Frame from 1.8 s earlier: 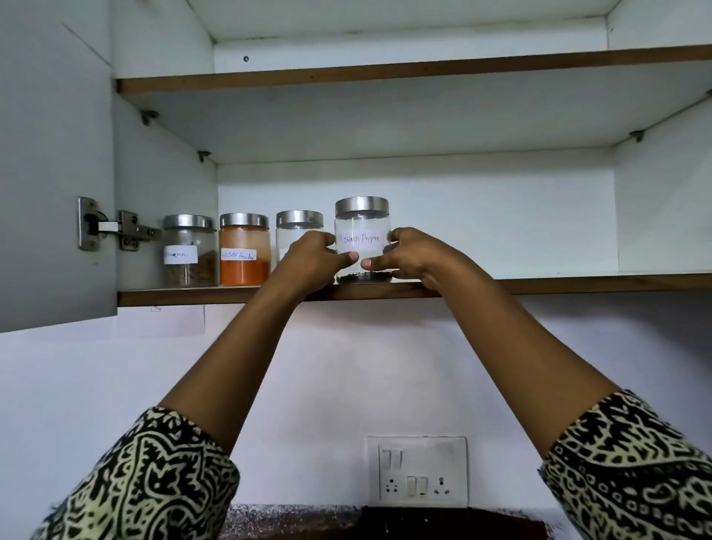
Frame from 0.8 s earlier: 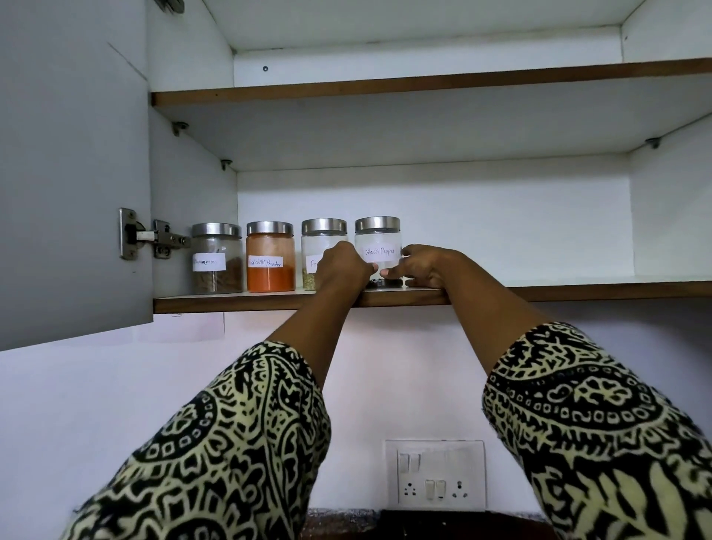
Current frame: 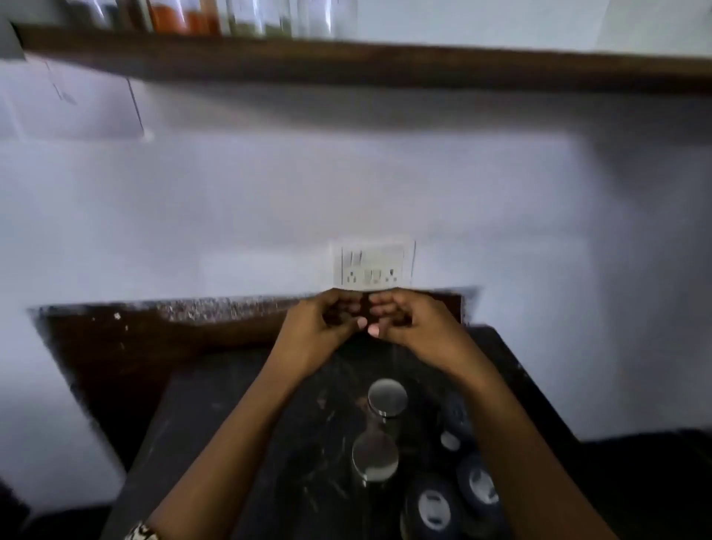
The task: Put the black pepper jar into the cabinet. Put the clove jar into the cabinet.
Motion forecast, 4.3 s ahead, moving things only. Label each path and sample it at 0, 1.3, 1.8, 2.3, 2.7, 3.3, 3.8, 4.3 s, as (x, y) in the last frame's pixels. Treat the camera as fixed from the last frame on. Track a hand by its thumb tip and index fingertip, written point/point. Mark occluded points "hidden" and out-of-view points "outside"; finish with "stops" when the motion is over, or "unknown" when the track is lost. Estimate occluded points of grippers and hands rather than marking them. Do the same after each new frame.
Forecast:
steel-lidded cloves jar: (375, 468) (385, 389) (443, 233) (532, 155) (598, 133) (651, 128) (705, 119) (702, 111)
left hand: (364, 323)/(363, 298) (382, 396)/(366, 354) (418, 216)/(398, 205) (515, 159)/(458, 121) (556, 143)/(508, 120) (591, 152)/(538, 133) (608, 151)/(568, 136) (634, 159)/(593, 123)
right hand: (365, 333)/(366, 301) (394, 400)/(392, 353) (441, 256)/(438, 201) (481, 189)/(515, 129) (528, 184)/(556, 119) (573, 186)/(603, 113) (649, 170)/(652, 104) (660, 168)/(627, 115)

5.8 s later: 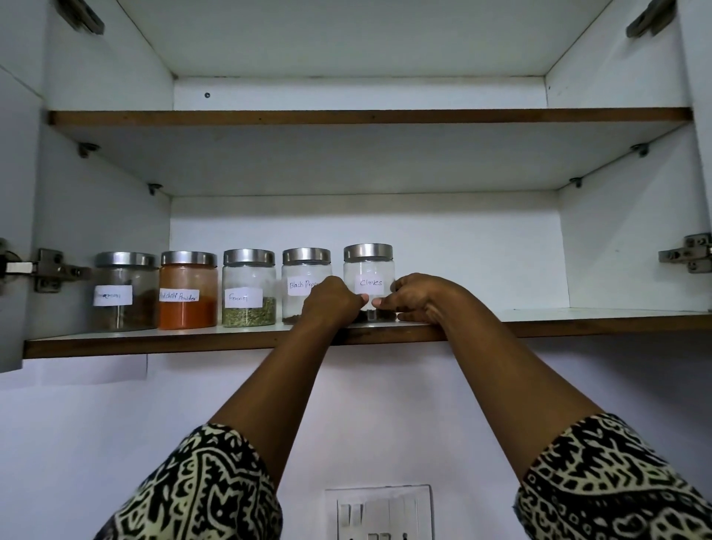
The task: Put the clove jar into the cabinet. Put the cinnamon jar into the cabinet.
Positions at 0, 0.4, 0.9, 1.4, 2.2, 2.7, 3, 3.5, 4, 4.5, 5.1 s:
steel-lidded cinnamon jar: outside outside outside outside outside outside outside outside (662, 537) (678, 529) outside
left hand: (367, 294)/(347, 301) (362, 294)/(342, 296) (357, 300)/(341, 300) (351, 496)/(351, 455) outside outside outside outside/(500, 477) (692, 539)/(611, 489) outside/(636, 508) outside/(632, 508)
right hand: (372, 307)/(379, 298) (370, 308)/(379, 299) (371, 308)/(395, 294) (354, 515)/(370, 455) outside outside outside outside/(540, 482) outside/(684, 475) outside/(684, 499) outside

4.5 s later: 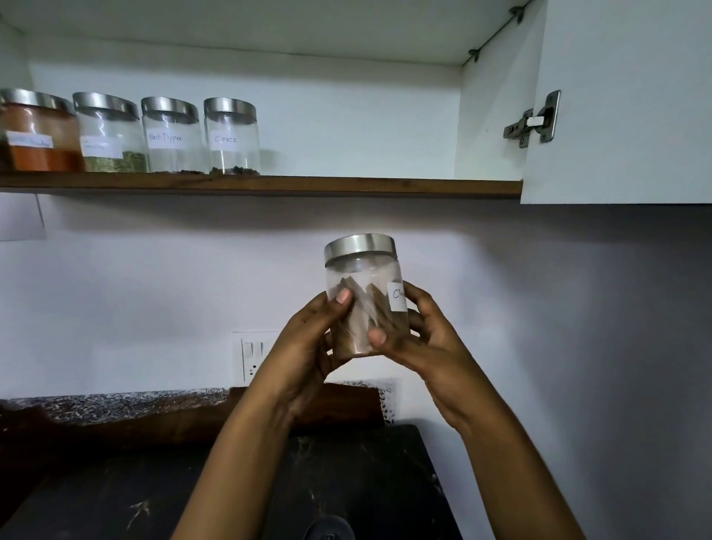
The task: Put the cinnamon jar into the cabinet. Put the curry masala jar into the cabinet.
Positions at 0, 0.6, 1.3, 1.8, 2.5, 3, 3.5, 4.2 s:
steel-lidded cinnamon jar: (367, 295) (395, 296) (392, 264) (334, 89) (290, 129) (286, 135) (281, 132) hidden
left hand: (358, 295)/(365, 294) (359, 305)/(359, 292) (386, 292)/(361, 243) (332, 129)/(327, 107) (290, 151)/(279, 158) (282, 155)/(267, 167) (279, 163)/(265, 165) (231, 518)/(233, 470)
right hand: (360, 342)/(381, 281) (392, 330)/(415, 264) (402, 293)/(411, 238) (339, 148)/(356, 98) (294, 167)/(304, 150) (286, 169)/(299, 157) (294, 168)/(322, 151) (249, 539)/(268, 492)

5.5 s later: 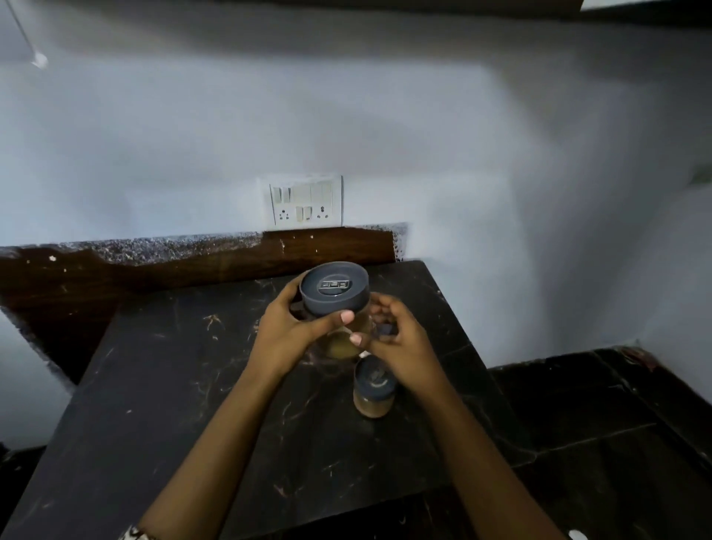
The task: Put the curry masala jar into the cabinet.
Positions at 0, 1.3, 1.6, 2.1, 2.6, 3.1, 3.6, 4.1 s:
grey-lidded garam masala jar: (336, 308) (455, 108) (470, 96) (496, 89) (519, 70) outside outside outside
left hand: (356, 320)/(321, 272) (425, 135)/(424, 128) (441, 110)/(419, 121) (438, 107)/(441, 107) (472, 105)/(467, 77) (480, 5)/outside outside outside
right hand: (351, 335)/(366, 289) (453, 135)/(453, 112) (460, 138)/(458, 104) (479, 125)/(471, 109) (493, 114)/(501, 88) (488, 17)/outside outside outside

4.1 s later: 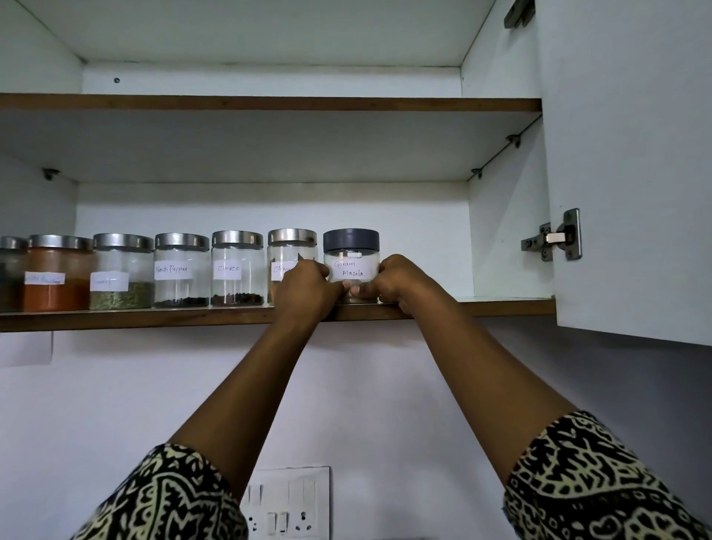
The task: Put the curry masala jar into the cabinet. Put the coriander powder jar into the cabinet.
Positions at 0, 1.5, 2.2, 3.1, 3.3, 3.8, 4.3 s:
grey-lidded coriander powder jar: hidden outside outside outside outside (389, 539) (421, 505)
left hand: (347, 280)/(331, 292) outside outside outside outside (372, 539)/(387, 511) (383, 501)/(395, 473)
right hand: (349, 293)/(363, 282) outside outside outside outside/(403, 517) outside/(426, 479) outside/(433, 510)

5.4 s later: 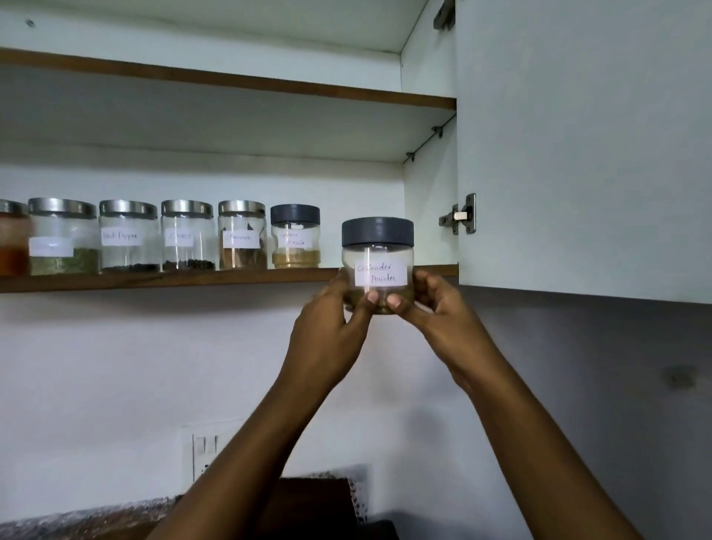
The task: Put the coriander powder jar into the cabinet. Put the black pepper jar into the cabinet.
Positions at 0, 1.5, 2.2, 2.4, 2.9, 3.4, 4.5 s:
grey-lidded coriander powder jar: (378, 265) (351, 236) stops
grey-lidded jar of dark spice: hidden hidden hidden hidden outside outside (307, 445)
left hand: (377, 284)/(368, 259) (351, 249)/(332, 252) (327, 384)/(319, 359) (307, 513)/(303, 484) outside outside (311, 462)/(295, 418)
right hand: (385, 293)/(394, 263) (357, 260)/(361, 252) (351, 390)/(358, 358) (331, 526)/(332, 489) outside outside (284, 486)/(329, 421)

